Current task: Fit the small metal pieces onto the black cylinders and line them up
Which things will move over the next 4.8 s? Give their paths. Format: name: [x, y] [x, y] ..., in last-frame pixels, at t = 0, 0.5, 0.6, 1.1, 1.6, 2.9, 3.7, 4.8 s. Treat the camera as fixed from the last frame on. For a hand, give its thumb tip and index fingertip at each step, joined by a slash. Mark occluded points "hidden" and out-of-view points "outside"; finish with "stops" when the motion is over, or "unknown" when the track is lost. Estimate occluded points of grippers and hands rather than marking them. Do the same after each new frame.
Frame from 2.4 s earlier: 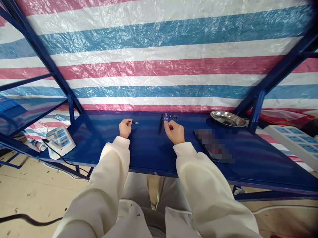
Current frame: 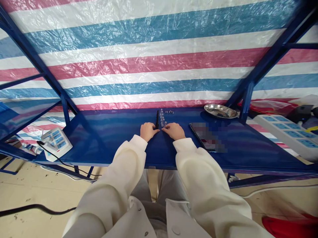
small black cylinder: hidden [157, 126] [156, 127] [153, 126] [145, 121] [144, 125] [142, 124] [120, 121]
left hand: [161, 129]/[156, 129] [160, 128]/[160, 124] [159, 127]/[159, 125] [155, 129]/[155, 128] [144, 120]/[142, 120] [146, 120]/[145, 120] [148, 125]/[146, 126] [122, 123]/[120, 123]
right hand: [163, 129]/[164, 129] [162, 129]/[164, 129] [162, 129]/[164, 129] [163, 129]/[164, 129] [157, 126]/[157, 128] [146, 128]/[149, 131] [146, 128]/[150, 131] [158, 116]/[159, 123]

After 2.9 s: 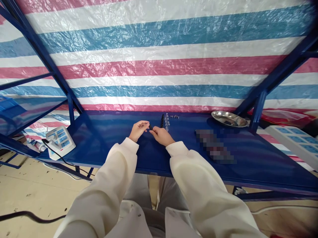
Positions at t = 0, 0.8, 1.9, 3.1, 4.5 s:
small black cylinder: [149, 128] [146, 127] [124, 122] stops
small black cylinder: hidden hidden hidden [162, 125] [149, 127]
left hand: [151, 124]/[149, 123] [153, 129]/[150, 130] [126, 125]/[124, 124] [161, 134]/[164, 125] [147, 127]/[148, 126]
right hand: [150, 131]/[153, 135] [150, 131]/[154, 135] [163, 120]/[164, 127] [166, 132]/[168, 129] [166, 130]/[167, 131]

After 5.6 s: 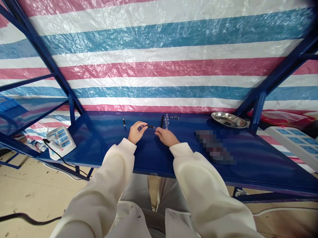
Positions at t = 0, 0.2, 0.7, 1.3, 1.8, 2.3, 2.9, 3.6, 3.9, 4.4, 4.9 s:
small black cylinder: [150, 127] [150, 128] [152, 131] [152, 129] [146, 120] [130, 118] [127, 121] stops
small silver metal piece: [155, 128] [155, 129] [155, 131] [155, 130] [148, 123] [130, 122] [128, 125] stops
left hand: [147, 126]/[147, 125] [148, 126]/[149, 125] [151, 131]/[151, 130] [151, 129]/[151, 128] [144, 119]/[146, 118] [128, 117]/[129, 116] [126, 120]/[127, 119] [127, 121]/[127, 119] [130, 117]/[131, 113] [158, 129]/[162, 120] [160, 128]/[163, 123]
right hand: [156, 133]/[155, 134] [157, 133]/[156, 134] [155, 132]/[155, 133] [155, 132]/[155, 133] [154, 132]/[154, 131] [154, 132]/[154, 132] [154, 132]/[154, 132] [154, 133]/[155, 133] [156, 130]/[157, 131] [171, 130]/[171, 128] [167, 130]/[169, 129]

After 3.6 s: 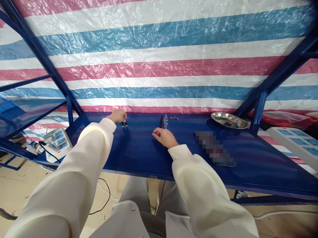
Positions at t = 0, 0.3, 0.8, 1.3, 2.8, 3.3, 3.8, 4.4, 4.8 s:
small black cylinder: hidden hidden [161, 126] [161, 125] [150, 128] [151, 128] [151, 128] [152, 130] [153, 132]
small silver metal piece: hidden hidden [165, 129] [166, 129] [160, 132] [156, 130] [158, 130] [158, 131] [157, 133]
left hand: [125, 122]/[125, 120] [128, 118]/[129, 114] [157, 130]/[161, 121] [159, 129]/[162, 123] [150, 129]/[150, 128] [150, 128]/[149, 127] [150, 128]/[150, 127] [152, 130]/[151, 129] [152, 134]/[152, 133]
right hand: [153, 134]/[153, 135] [155, 131]/[156, 132] [170, 131]/[170, 129] [166, 131]/[168, 130] [161, 133]/[161, 133] [157, 135]/[157, 135] [159, 134]/[159, 135] [160, 133]/[160, 133] [158, 134]/[157, 134]

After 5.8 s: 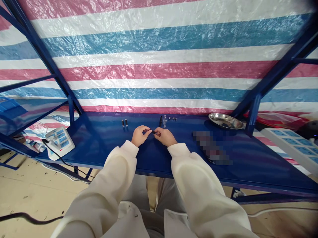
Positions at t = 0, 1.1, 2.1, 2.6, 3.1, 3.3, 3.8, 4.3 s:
small black cylinder: [152, 132] [138, 116] [130, 121] stops
small silver metal piece: [154, 133] [139, 119] [131, 125] stops
left hand: [151, 131]/[151, 131] [138, 114]/[137, 114] [130, 120]/[130, 119] stops

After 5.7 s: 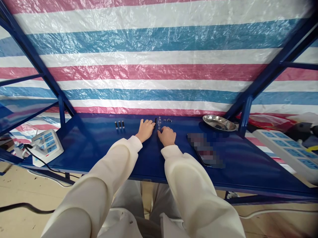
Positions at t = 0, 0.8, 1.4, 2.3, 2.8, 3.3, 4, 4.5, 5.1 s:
small black cylinder: [155, 124] [144, 128] [145, 127] [150, 130] [149, 132] [149, 134] [148, 132] [127, 122] [127, 124]
small silver metal piece: [159, 128] [159, 128] [152, 128] [152, 130] [152, 132] [151, 134] [150, 133] [128, 126] [127, 127]
left hand: [153, 127]/[155, 125] [145, 129]/[144, 129] [145, 127]/[144, 129] [150, 133]/[153, 127] [150, 132]/[151, 130] [150, 133]/[150, 132] [148, 132]/[147, 134] [126, 120]/[125, 121] [124, 121]/[125, 122]
right hand: [159, 131]/[161, 130] [159, 129]/[160, 129] [153, 132]/[153, 132] [154, 133]/[154, 134] [152, 134]/[153, 135] [151, 135]/[152, 137] [150, 135]/[151, 136] [148, 134]/[147, 132] [149, 134]/[147, 133]

